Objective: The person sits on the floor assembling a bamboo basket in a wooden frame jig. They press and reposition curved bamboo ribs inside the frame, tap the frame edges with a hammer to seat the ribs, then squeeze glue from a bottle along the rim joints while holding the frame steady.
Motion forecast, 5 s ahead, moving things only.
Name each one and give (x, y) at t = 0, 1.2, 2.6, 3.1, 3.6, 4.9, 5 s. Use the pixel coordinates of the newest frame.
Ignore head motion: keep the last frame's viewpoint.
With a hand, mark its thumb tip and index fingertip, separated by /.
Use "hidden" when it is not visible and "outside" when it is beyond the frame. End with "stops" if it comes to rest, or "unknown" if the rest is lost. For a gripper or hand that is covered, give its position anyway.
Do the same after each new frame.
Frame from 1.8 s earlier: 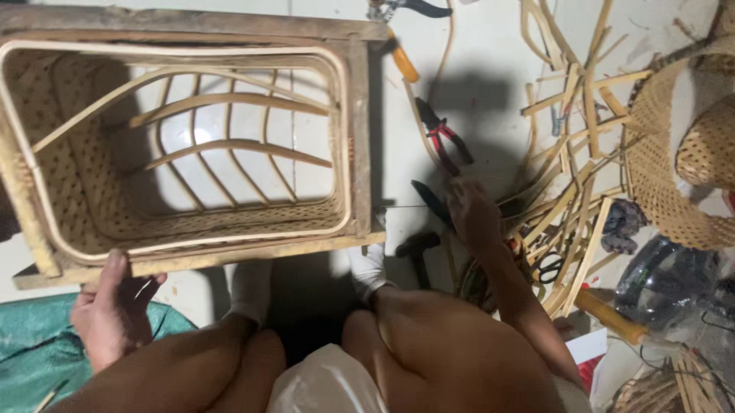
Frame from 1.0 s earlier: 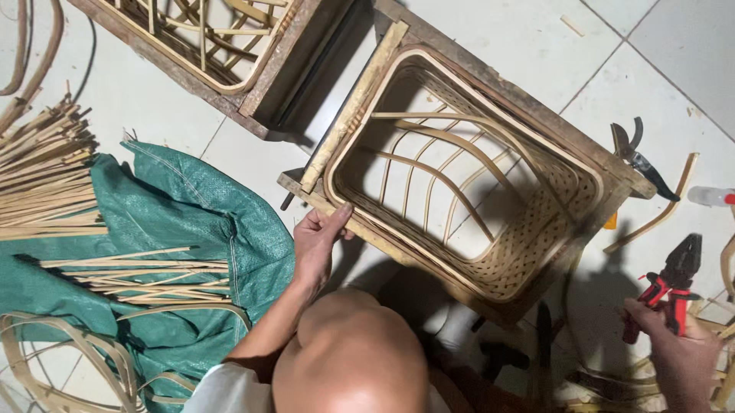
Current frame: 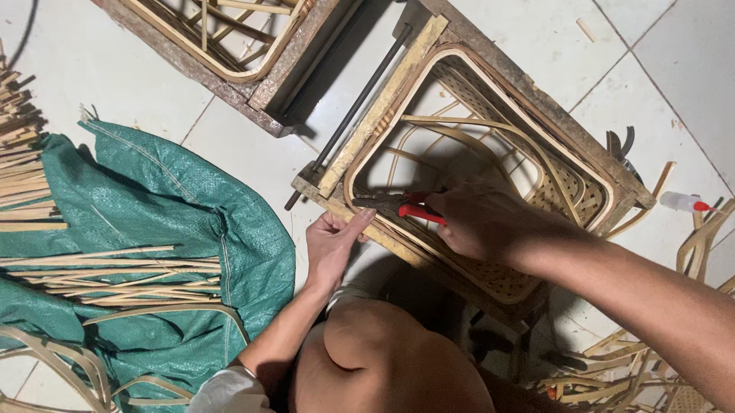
wooden frame jig with woven basket: (477, 172) (506, 205) (457, 189) (457, 187) (450, 185) (464, 184) (479, 190)
red and black pliers: (408, 206) (429, 267) (580, 259) (586, 263) (600, 267) (597, 263) (597, 258)
left hand: (367, 214)/(351, 228) (386, 241)/(376, 253) (585, 201)/(617, 176) (585, 206)/(628, 171) (584, 177)/(620, 160) (600, 210)/(596, 162) (615, 209)/(627, 159)
right hand: (441, 229)/(436, 218) (452, 292)/(461, 286) (554, 266)/(537, 238) (557, 276)/(538, 249) (571, 277)/(547, 246) (562, 264)/(544, 247) (560, 263)/(540, 239)

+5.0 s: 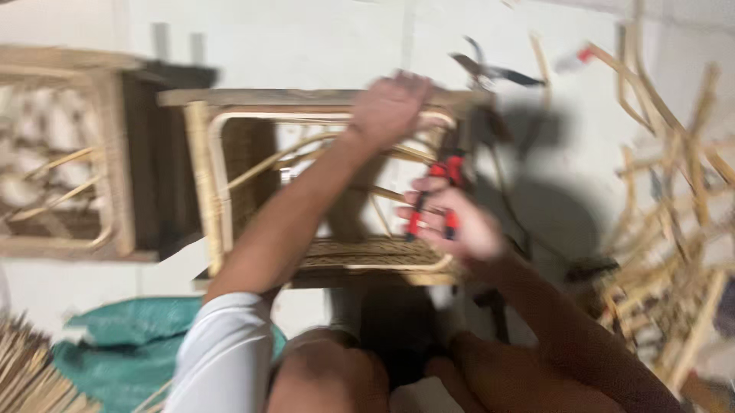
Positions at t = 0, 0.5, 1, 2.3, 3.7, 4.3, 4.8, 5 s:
wooden frame jig with woven basket: (333, 184) (353, 178) (350, 185) (353, 161) (359, 176) (357, 172) (352, 165) (352, 162)
red and black pliers: (442, 181) (593, 236) (548, 260) (578, 248) stops
hammer: (496, 313) (496, 313) (496, 313) (577, 191) (298, 250) (298, 227) (244, 214) (238, 153)
left hand: (455, 122)/(435, 74) (418, 119)/(376, 83) (244, 215)/(219, 210) (256, 189)/(234, 200) (253, 233)/(230, 229) (255, 222)/(232, 225) (256, 207)/(234, 207) (257, 207)/(237, 209)
right hand: (439, 200)/(417, 189) (565, 268)/(572, 245) (538, 280)/(543, 266) (584, 221)/(583, 222) (289, 244)/(269, 252) (299, 234)/(290, 235) (257, 227)/(264, 215) (250, 175)/(244, 164)

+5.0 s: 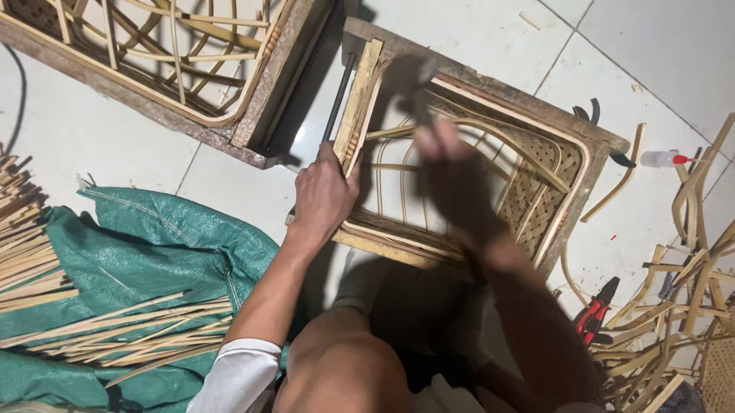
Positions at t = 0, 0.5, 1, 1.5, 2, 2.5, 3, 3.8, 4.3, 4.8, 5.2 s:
wooden frame jig with woven basket: (465, 163) (461, 169) (457, 171) (456, 188) (405, 173) (423, 182) (395, 175) (357, 173) (344, 175) (444, 164) (444, 164)
hammer: (421, 109) (488, 146) (396, 275) (554, 322) (555, 344) (526, 362) (480, 357) (502, 337) stops
long curved bamboo strip: hidden hidden hidden hidden hidden hidden hidden (698, 196) (703, 213) (734, 211) (600, 123)
left hand: (356, 165)/(332, 157) (365, 165)/(326, 149) (355, 158)/(325, 152) (411, 203)/(399, 145) (398, 278)/(400, 251) (445, 280)/(439, 276) (366, 277)/(374, 237) (333, 252)/(359, 244) (329, 251)/(341, 244) (490, 253)/(483, 205) (519, 220)/(519, 207)
right hand: (413, 134)/(407, 121) (495, 177)/(487, 166) (417, 291)/(398, 267) (524, 334)/(524, 316) (512, 356)/(527, 335) (460, 405)/(470, 386) (458, 375)/(464, 364) (711, 176)/(705, 191) (720, 195)/(718, 197) outside/(733, 205) (615, 57)/(655, 8)

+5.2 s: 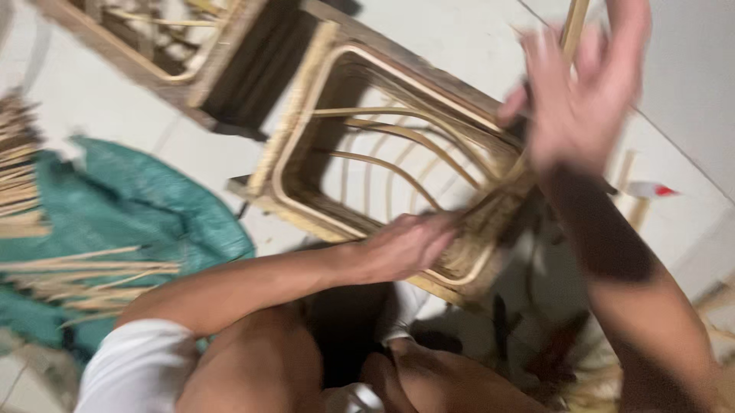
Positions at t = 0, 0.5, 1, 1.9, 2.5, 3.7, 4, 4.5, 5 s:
wooden frame jig with woven basket: (396, 161) (371, 171) (382, 172) (420, 162) (343, 164) (372, 165) (366, 164) (354, 167) (363, 168)
long curved bamboo strip: (540, 138) (396, 122) (399, 144) (414, 152) (422, 162) stops
short curved bamboo strip: (625, 172) (625, 172) (625, 172) (625, 172) (625, 172) (541, 270) (506, 234) stops
left hand: (453, 230)/(464, 220) (286, 153)/(265, 131) (284, 150)/(263, 130) (295, 159)/(304, 122) (265, 166)/(252, 156) (379, 276)/(381, 255) (374, 282)/(387, 260) (367, 287)/(387, 263) (366, 280)/(384, 260)
right hand: (528, 61)/(569, 12) (340, 89)/(314, 63) (324, 120)/(300, 97) (318, 140)/(304, 133) (590, 223)/(595, 214) (572, 229)/(565, 207) (535, 182)/(539, 158) (520, 187)/(529, 166) (530, 184)/(537, 157)

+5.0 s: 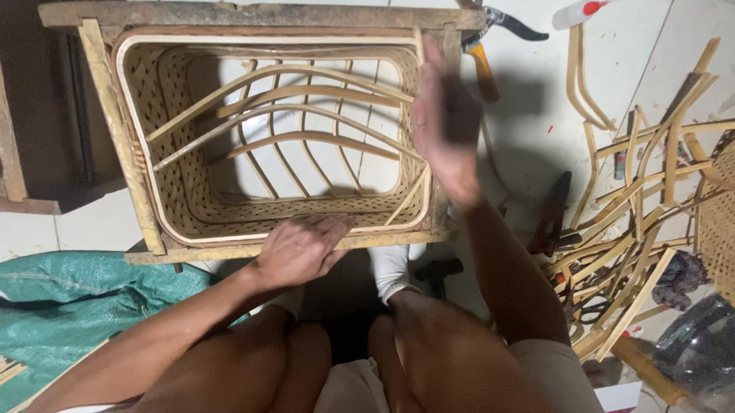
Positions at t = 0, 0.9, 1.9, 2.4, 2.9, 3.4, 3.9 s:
wooden frame jig with woven basket: (276, 135) (276, 136) (272, 139) (303, 125) (310, 128) (307, 126) (297, 134)
short curved bamboo strip: (430, 138) (424, 151) (434, 113) stops
short curved bamboo strip: (571, 80) (571, 80) (610, 99) (423, 126) (400, 122) (387, 128) (386, 121)
short curved bamboo strip: (582, 80) (582, 80) (582, 80) (582, 80) (582, 80) (582, 80) (603, 54)
left hand: (338, 245)/(346, 217) (363, 37)/(425, 15) (293, 254)/(296, 219) (341, 237)/(335, 212) (341, 225)/(341, 193) (316, 47)/(366, 10) (289, 151)/(309, 116)
right hand: (430, 64)/(426, 26) (391, 74)/(392, 41) (601, 60)/(627, 61) (416, 57)/(425, 7) (380, 82)/(378, 37) (363, 89)/(356, 48) (586, 16)/(592, 7)

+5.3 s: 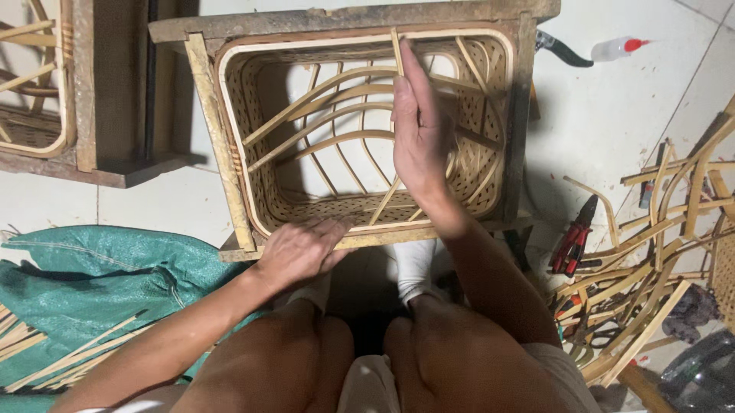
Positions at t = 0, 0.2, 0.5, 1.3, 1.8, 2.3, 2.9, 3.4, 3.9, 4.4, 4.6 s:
wooden frame jig with woven basket: (367, 132) (368, 126) (368, 132) (372, 141) (337, 126) (387, 121) (403, 127) (408, 127) (400, 126) (374, 130) (359, 131)
short curved bamboo strip: (404, 132) (400, 128) (400, 138) (377, 146) (436, 139) stops
short curved bamboo strip: (603, 201) (603, 201) (603, 201) (603, 201) (605, 209) (527, 179) (380, 142) (369, 151) (357, 153) stops
left hand: (349, 250)/(346, 220) (348, 220)/(353, 197) (341, 54)/(395, 16) (350, 57)/(386, 36) (282, 267)/(275, 225) (353, 244)/(342, 216) (347, 256)/(331, 236) (294, 79)/(328, 32) (283, 80)/(322, 46) (334, 246)/(337, 228) (327, 244)/(326, 232)
right hand: (397, 61)/(403, 10) (381, 57)/(385, 11) (364, 59)/(363, 16) (346, 100)/(351, 45) (596, 185)/(602, 166) (552, 91)/(554, 73) (357, 83)/(358, 46) (323, 80)/(315, 43) (311, 96)/(306, 63) (474, 265)/(470, 258) (484, 291)/(487, 291)

